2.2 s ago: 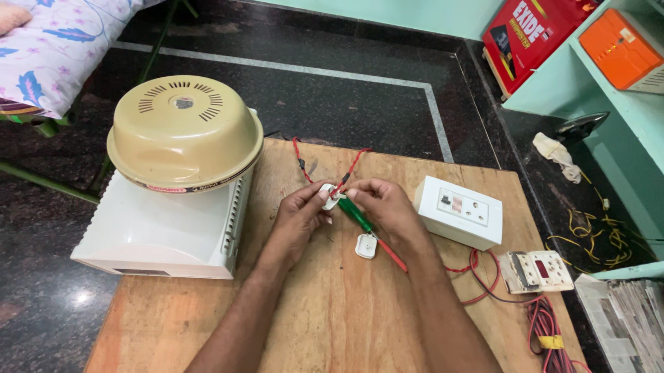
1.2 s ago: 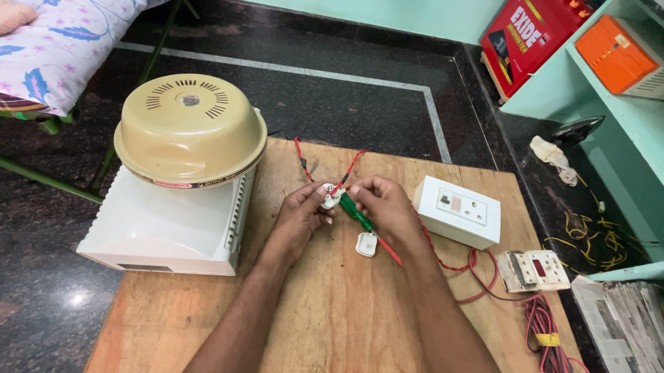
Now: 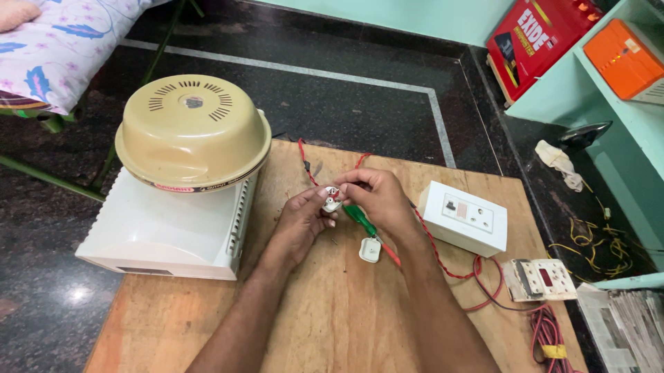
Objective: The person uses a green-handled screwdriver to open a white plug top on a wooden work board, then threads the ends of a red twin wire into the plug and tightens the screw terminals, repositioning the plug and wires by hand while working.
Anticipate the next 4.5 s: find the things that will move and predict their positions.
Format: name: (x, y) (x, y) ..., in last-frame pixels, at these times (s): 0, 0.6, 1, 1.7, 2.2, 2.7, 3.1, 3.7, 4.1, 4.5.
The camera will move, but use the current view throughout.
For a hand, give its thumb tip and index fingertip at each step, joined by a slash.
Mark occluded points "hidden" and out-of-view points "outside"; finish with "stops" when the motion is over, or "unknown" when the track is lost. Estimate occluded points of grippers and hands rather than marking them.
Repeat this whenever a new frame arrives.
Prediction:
red twisted twin wire: (360, 162) (363, 158) (360, 158) (359, 160) (361, 157) (362, 162) (372, 164) stops
right hand: (344, 189)/(335, 184) (339, 190)/(336, 179) (337, 189)/(339, 183) (336, 191)/(334, 182) (344, 187)/(342, 183) (354, 189)/(347, 181) (352, 197)/(352, 198) stops

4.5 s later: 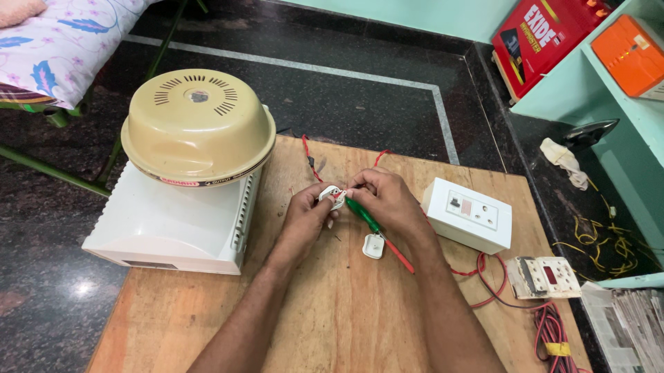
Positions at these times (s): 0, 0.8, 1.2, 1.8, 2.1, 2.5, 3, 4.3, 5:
red twisted twin wire: (378, 160) (365, 161) (358, 162) (368, 156) stops
left hand: (335, 198)/(345, 190) (329, 190)/(343, 184) (326, 187)/(338, 180) (328, 193)/(341, 185) (326, 192)/(341, 188) (328, 191)/(341, 183) (329, 188)/(342, 182) (320, 183)/(338, 190) (324, 184)/(341, 188)
right hand: (349, 194)/(351, 194) (350, 191)/(344, 184) (350, 193)/(351, 191) (353, 191)/(355, 175) (356, 188)/(356, 179) (358, 187)/(354, 178) (344, 194)/(343, 187) (347, 194)/(343, 186) (349, 195)/(344, 193)

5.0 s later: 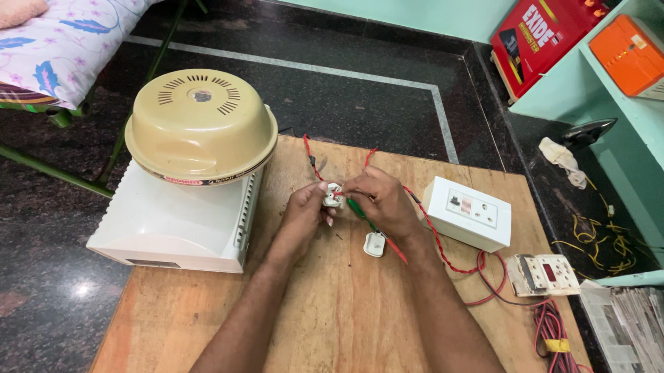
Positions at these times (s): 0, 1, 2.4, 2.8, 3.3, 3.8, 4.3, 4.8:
right hand: (349, 194)/(344, 192) (341, 197)/(342, 196) (335, 190)/(342, 187) (345, 194)/(342, 193) (342, 189)/(344, 190) (342, 189)/(343, 190) (355, 180)/(354, 181) (372, 166)/(364, 176)

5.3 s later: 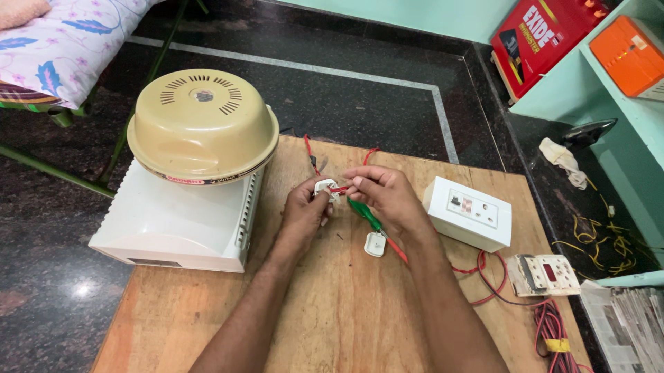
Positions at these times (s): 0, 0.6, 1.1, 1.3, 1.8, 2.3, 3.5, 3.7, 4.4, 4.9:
right hand: (357, 180)/(348, 176) (345, 189)/(341, 183) (342, 189)/(340, 184) (340, 189)/(341, 184) stops

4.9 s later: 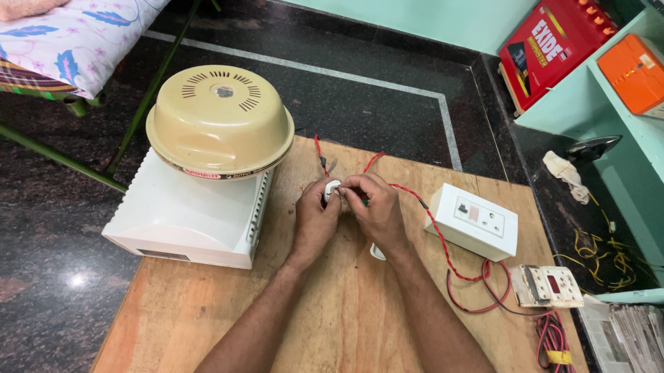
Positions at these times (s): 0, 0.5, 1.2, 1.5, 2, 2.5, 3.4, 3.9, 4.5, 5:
white plug body: (332, 190) (333, 190) (332, 190) (335, 191) (330, 188) (333, 185) (349, 199) (365, 201) stops
red twisted twin wire: (369, 164) (370, 163) (372, 163) (372, 163) (370, 187) (375, 184) (386, 188) (402, 193) stops
green-handled screwdriver: (366, 202) (366, 202) (366, 202) (366, 202) (366, 202) (424, 214) (519, 157) (561, 152) (525, 140) (521, 142)
left hand: (337, 191)/(336, 180) (338, 191)/(338, 180) (338, 190)/(339, 180) (341, 192)/(341, 183) (335, 187)/(339, 177) (335, 186)/(341, 177) (348, 199)/(358, 195) (363, 201)/(371, 200) (367, 204)/(373, 207) (365, 205)/(374, 205)
right hand: (344, 190)/(344, 183) (343, 191)/(347, 184) (345, 192)/(345, 183) (345, 191)/(349, 187) (385, 182)/(388, 181) (408, 191)/(410, 175) (491, 144)/(606, 111) (504, 124)/(593, 98) (484, 124)/(563, 95) (481, 124)/(555, 95)

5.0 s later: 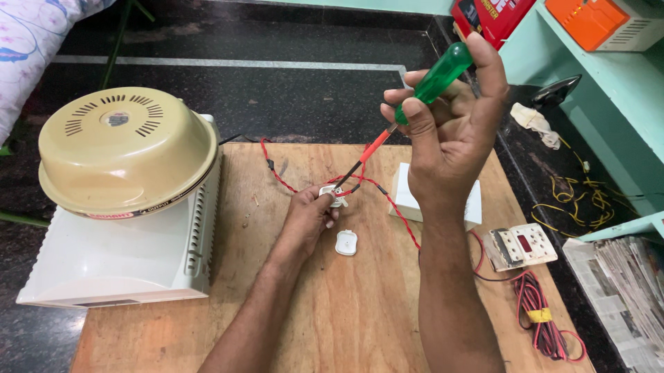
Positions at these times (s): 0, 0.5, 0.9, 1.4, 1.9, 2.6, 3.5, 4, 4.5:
green-handled screwdriver: (394, 126) (393, 126) (393, 127) (391, 125) (389, 132) (392, 137) (388, 139) (385, 137) (394, 144)
right hand: (407, 98)/(474, 51) (407, 97)/(475, 46) (405, 98)/(474, 44) (414, 98)/(472, 50) (419, 100)/(465, 70) (417, 101)/(472, 66) (429, 103)/(474, 79) (429, 104)/(463, 75) (429, 102)/(478, 85)

